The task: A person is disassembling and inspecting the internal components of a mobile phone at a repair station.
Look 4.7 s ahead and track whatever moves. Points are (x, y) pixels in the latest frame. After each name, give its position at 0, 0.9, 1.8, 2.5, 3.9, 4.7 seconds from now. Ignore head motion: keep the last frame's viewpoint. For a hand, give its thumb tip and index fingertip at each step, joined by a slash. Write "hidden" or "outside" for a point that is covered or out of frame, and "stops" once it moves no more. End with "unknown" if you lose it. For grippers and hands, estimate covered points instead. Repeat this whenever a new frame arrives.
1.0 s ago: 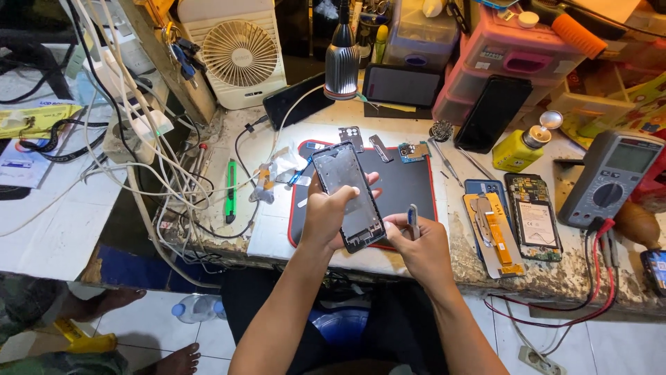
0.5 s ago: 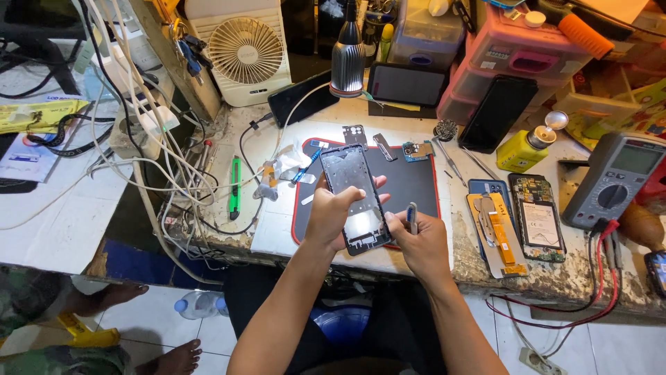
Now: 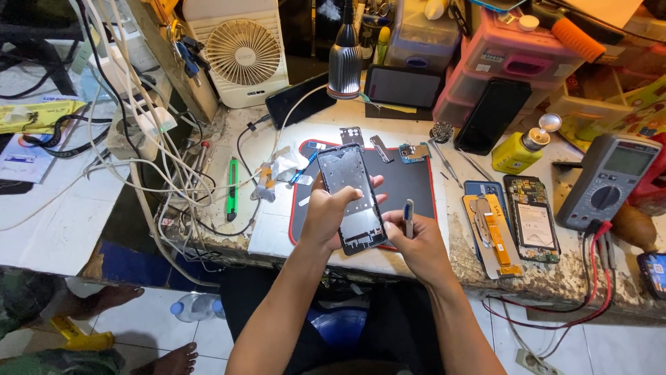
black phone frame: (352, 199) (356, 200) (351, 195) (360, 205) (341, 209) (342, 210)
slim metal pry tool: (409, 220) (422, 203) (425, 208) (422, 216) (408, 201) (408, 204)
left hand: (366, 195)/(355, 164) (368, 196)/(359, 166) (362, 189)/(359, 163) (371, 205)/(359, 177) (351, 208)/(344, 184) (352, 207)/(350, 181)
right hand: (382, 225)/(378, 217) (405, 191)/(389, 211) (405, 201)/(396, 209) (390, 211)/(398, 226) (385, 200)/(372, 200) (384, 200)/(374, 204)

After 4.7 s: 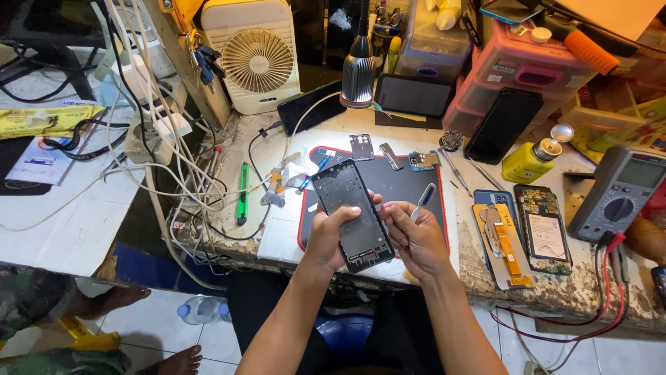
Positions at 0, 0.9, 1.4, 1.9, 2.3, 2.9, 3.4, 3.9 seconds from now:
slim metal pry tool: (417, 210) (417, 223) (419, 226) (420, 228) (422, 228) (423, 230) (421, 227) (422, 221)
left hand: (362, 212)/(359, 187) (358, 217)/(361, 189) (363, 219)/(366, 194) (362, 221)/(362, 193) (365, 223)/(368, 198) (366, 227)/(367, 204) (369, 225)/(365, 202) (374, 218)/(360, 197)
right hand: (393, 206)/(384, 210) (391, 217)/(383, 211) (388, 229)/(384, 219) (390, 230)/(385, 220) (390, 231)/(385, 222) (389, 235)/(386, 227) (398, 225)/(389, 218) (399, 221)/(392, 215)

